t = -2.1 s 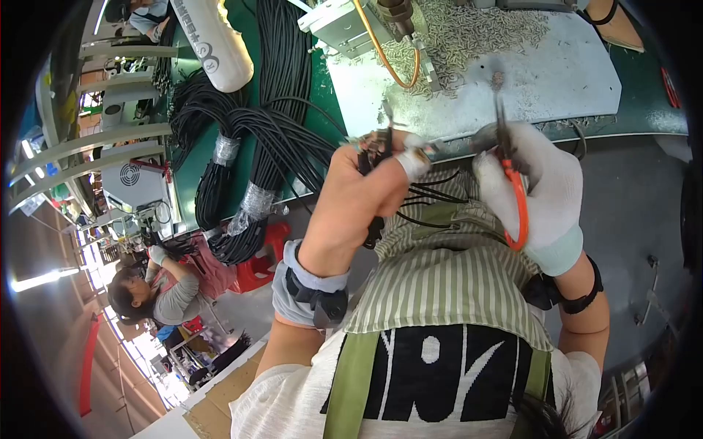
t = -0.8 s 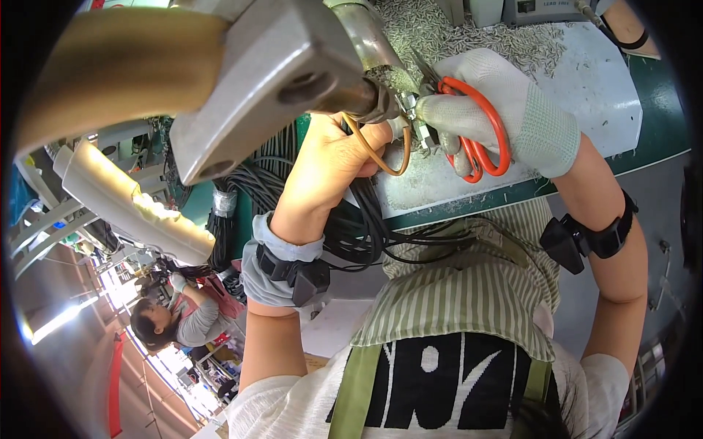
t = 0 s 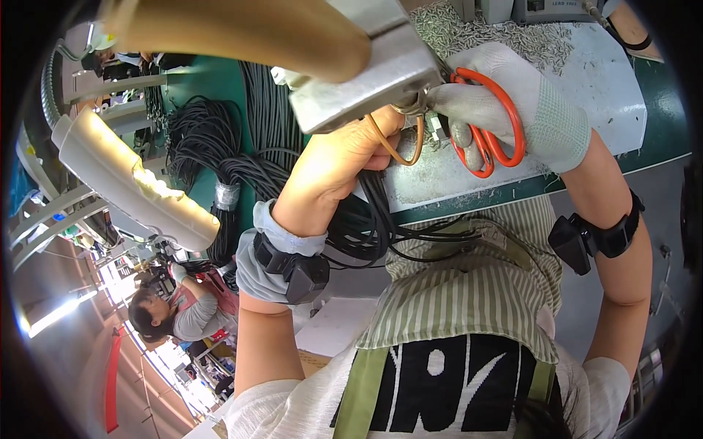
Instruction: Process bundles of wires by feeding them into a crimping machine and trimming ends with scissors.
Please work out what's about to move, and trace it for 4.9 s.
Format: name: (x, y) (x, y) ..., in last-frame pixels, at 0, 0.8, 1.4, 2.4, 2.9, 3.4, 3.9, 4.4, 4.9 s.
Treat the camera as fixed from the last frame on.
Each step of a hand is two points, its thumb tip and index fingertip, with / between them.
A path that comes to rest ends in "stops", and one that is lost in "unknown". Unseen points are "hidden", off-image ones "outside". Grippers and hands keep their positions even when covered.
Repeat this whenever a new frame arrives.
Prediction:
red-handled scissors: (472, 88) (515, 291) (508, 329) (548, 280) (524, 291) (496, 300) (477, 311) (467, 290) (525, 212)
bunch of black cables with metal connectors: (376, 195) (396, 232) (404, 276) (409, 275) (409, 306) (393, 296) (411, 318) (399, 267) (358, 244)
left hand: (401, 104)/(386, 129) (417, 249)/(430, 236) (434, 302)/(444, 278) (444, 287)/(449, 280) (443, 286)/(430, 277) (431, 281)/(410, 273) (436, 290)/(428, 289) (435, 256)/(422, 253) (382, 168)/(384, 167)
right hand: (437, 99)/(451, 121) (484, 317)/(513, 318) (489, 345)/(507, 334) (532, 272)/(546, 257) (482, 308)/(482, 289) (491, 280)/(493, 261) (464, 301)/(469, 290) (468, 263)/(470, 250) (494, 206)/(503, 212)

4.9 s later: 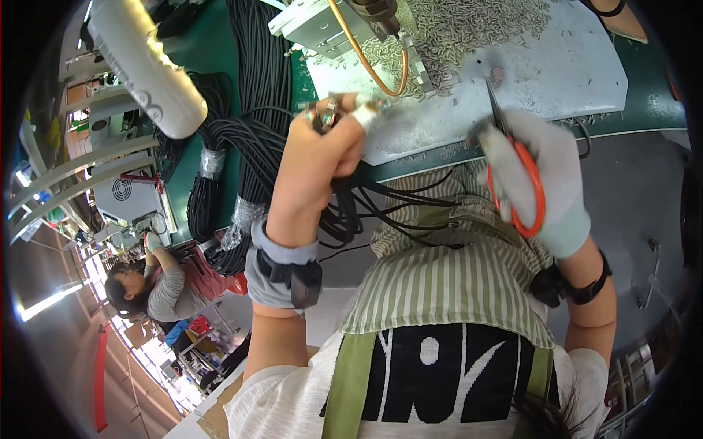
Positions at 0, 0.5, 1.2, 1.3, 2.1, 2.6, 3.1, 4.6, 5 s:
red-handled scissors: (517, 151) (450, 183) (445, 191) (452, 179) (453, 27) (454, 31) (454, 31) (540, 240) (507, 240)
bunch of black cables with metal connectors: (343, 192) (359, 147) (365, 166) (364, 148) (362, 128) (367, 135) (366, 134) (424, 241) (391, 219)
left hand: (369, 112)/(371, 113) (407, 140)/(405, 141) (416, 156)/(409, 155) (403, 134)/(398, 137) (384, 59)/(376, 68) (393, 67)/(392, 61) (390, 60)/(384, 49) (445, 244)/(458, 205) (440, 220)/(438, 188)
right hand: (485, 144)/(495, 154) (452, 172)/(454, 144) (457, 171)/(458, 143) (455, 168)/(457, 143) (419, 42)/(443, 55) (420, 42)/(446, 62) (422, 44)/(447, 67) (508, 237)/(525, 232) (508, 218)/(509, 183)

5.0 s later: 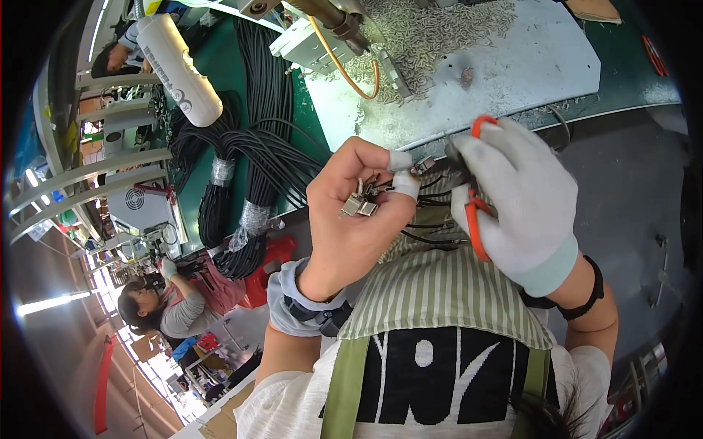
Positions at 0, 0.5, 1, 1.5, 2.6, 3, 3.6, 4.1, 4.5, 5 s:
red-handled scissors: (472, 203) (469, 216) (467, 206) (476, 196) (415, 36) (417, 39) (481, 70) (485, 198) (460, 208) (457, 224)
bunch of black cables with metal connectors: (369, 194) (391, 206) (406, 196) (370, 205) (354, 124) (354, 126) (337, 157) (385, 203) (377, 195) (379, 202)
left hand: (413, 195)/(407, 165) (418, 180)/(411, 165) (429, 182)/(420, 169) (385, 158)/(387, 149) (372, 74)/(365, 77) (371, 75)/(357, 76) (317, 105)/(326, 95) (400, 222)/(407, 173) (415, 211)/(410, 190) (407, 195)/(396, 170)
right hand: (472, 185)/(463, 149) (450, 212)/(457, 200) (468, 175)/(472, 163) (449, 191)/(457, 193) (391, 52)/(413, 61) (391, 57)/(410, 70) (462, 75)/(465, 93) (447, 185)/(458, 172) (447, 204)/(444, 181) (448, 215)/(449, 199)

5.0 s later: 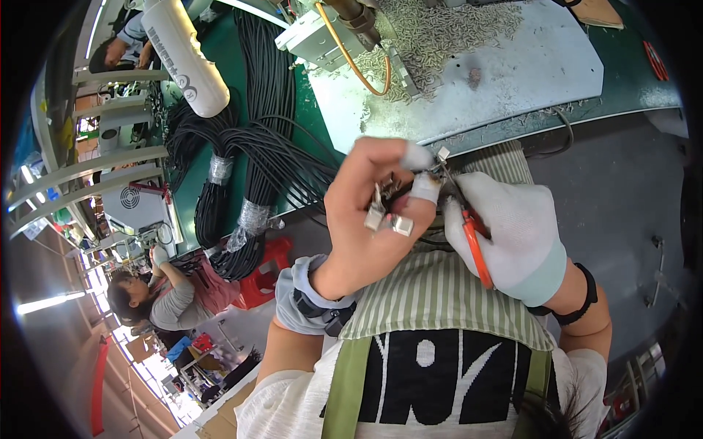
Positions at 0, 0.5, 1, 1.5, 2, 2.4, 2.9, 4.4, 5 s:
red-handled scissors: (468, 222) (463, 211) (459, 210) (435, 46) (423, 38) (427, 33) (424, 35) (469, 175) (455, 215)
bunch of black cables with metal connectors: (390, 199) (396, 199) (379, 168) (372, 132) (367, 121) (371, 126) (371, 126) (416, 196) (369, 195)
left hand: (418, 192)/(408, 166) (418, 194)/(409, 174) (420, 169)/(417, 160) (376, 66)/(374, 64) (377, 71)/(375, 70) (386, 62)/(378, 54) (387, 70)/(378, 62) (419, 203)/(417, 139) (409, 188)/(387, 173)
right hand: (459, 213)/(461, 196) (465, 182)/(472, 169) (438, 196)/(448, 196) (414, 58)/(430, 60) (399, 50)/(418, 56) (402, 47)/(425, 61) (402, 45)/(422, 63) (439, 187)/(456, 189) (451, 198)/(450, 166)

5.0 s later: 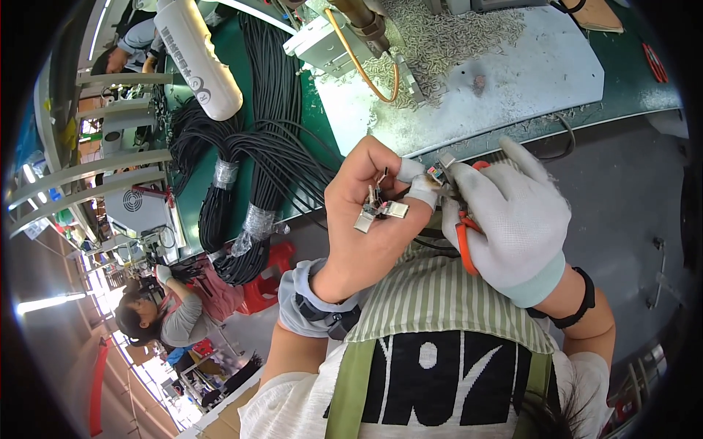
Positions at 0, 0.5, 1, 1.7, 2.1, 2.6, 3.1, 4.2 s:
red-handled scissors: (464, 221) (471, 225) (468, 214) (457, 77) (430, 45) (432, 44) (436, 46) (496, 192)
bunch of black cables with metal connectors: (380, 201) (400, 223) (410, 196) (377, 155) (375, 139) (377, 140) (377, 143) (438, 195)
left hand: (419, 194)/(398, 180) (434, 204)/(420, 182) (428, 187)/(425, 177) (381, 82)/(379, 84) (392, 78)/(382, 73) (395, 80)/(386, 70) (390, 77)/(387, 69) (420, 202)/(427, 162)
right hand: (459, 204)/(459, 173) (453, 214)/(461, 193) (464, 193)/(472, 178) (434, 77)/(452, 93) (405, 51)/(425, 68) (407, 61)/(426, 68) (412, 61)/(428, 72) (466, 197)/(480, 218)

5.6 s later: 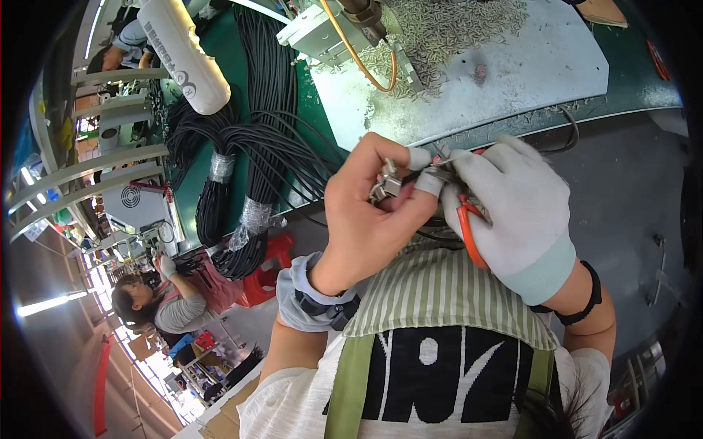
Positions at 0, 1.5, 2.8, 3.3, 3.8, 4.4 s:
red-handled scissors: (464, 207) (432, 34) (424, 195) (462, 249) (479, 249) (542, 172)
bunch of black cables with metal connectors: (391, 183) (373, 129) (390, 178) (411, 198) (423, 204) (447, 198)
left hand: (429, 177)/(415, 165) (391, 70)/(386, 69) (380, 140)/(403, 122) (424, 151)/(446, 145) (449, 160)/(471, 159) (467, 206)/(469, 177)
right hand: (453, 183)/(468, 174) (414, 56)/(422, 59) (418, 192)/(419, 174) (455, 220)/(444, 199) (474, 224)/(457, 204) (532, 184)/(538, 213)

